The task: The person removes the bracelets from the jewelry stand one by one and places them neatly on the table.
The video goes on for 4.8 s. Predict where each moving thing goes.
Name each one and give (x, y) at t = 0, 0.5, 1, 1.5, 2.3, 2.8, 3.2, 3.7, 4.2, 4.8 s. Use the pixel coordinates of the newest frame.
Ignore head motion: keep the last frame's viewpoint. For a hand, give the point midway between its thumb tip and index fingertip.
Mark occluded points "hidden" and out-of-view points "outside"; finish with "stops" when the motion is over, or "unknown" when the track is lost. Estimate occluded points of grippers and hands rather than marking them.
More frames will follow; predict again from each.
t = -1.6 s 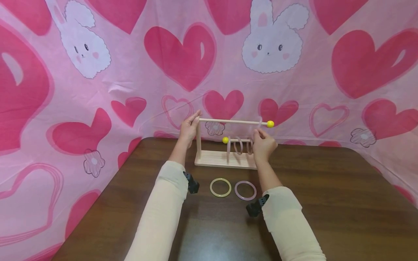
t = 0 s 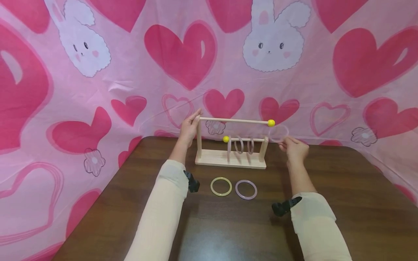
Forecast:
light pink bangle: (278, 134) (278, 141) (276, 155) (278, 175) (272, 188) stops
right hand: (285, 138) (288, 143) (290, 157) (289, 173) (281, 185) (284, 190) (284, 190) (286, 189) (274, 175) (249, 148)

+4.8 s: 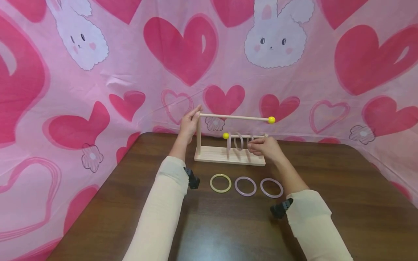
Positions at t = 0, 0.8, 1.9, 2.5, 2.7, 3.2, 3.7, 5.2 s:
pale lilac bangle: (230, 142) (230, 142) (228, 140) (227, 137) (228, 137) (232, 135) (238, 134) (262, 145)
right hand: (249, 145) (230, 143) (232, 139) (233, 138) (235, 138) (240, 138) (247, 137) (272, 148)

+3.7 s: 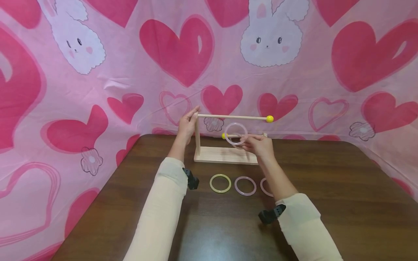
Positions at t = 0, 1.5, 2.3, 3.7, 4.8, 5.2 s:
pale lilac bangle: (236, 134) (260, 144) (278, 152) (298, 179) (297, 187) (298, 187)
right hand: (245, 137) (271, 147) (288, 154) (310, 180) (308, 189) (310, 187)

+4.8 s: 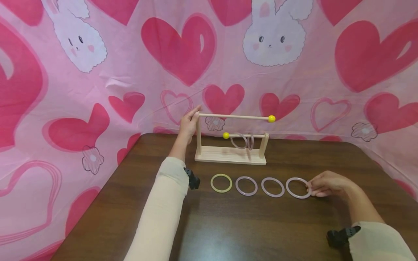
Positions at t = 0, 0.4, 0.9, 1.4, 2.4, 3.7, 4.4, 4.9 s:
right hand: (310, 189) (311, 188) (315, 184) (311, 176) (296, 137) (250, 143) (242, 145) (242, 143)

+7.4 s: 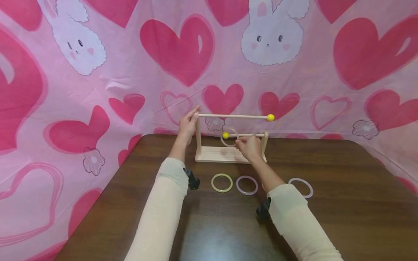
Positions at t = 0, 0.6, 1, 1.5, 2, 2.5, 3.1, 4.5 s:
translucent brownish pink bangle: (229, 137) (234, 138) (237, 139) (246, 138) (255, 138) (265, 139) (274, 142) (301, 157)
right hand: (237, 141) (242, 142) (245, 142) (256, 142) (266, 142) (275, 143) (283, 146) (313, 163)

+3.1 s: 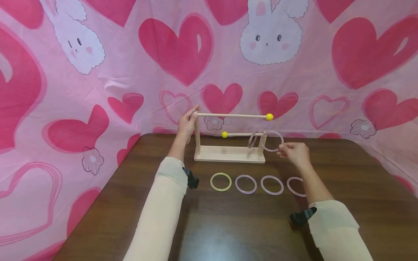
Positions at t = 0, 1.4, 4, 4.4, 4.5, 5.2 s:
translucent brownish pink bangle: (272, 141) (300, 156) hidden hidden hidden (325, 189)
right hand: (282, 145) (311, 162) unknown

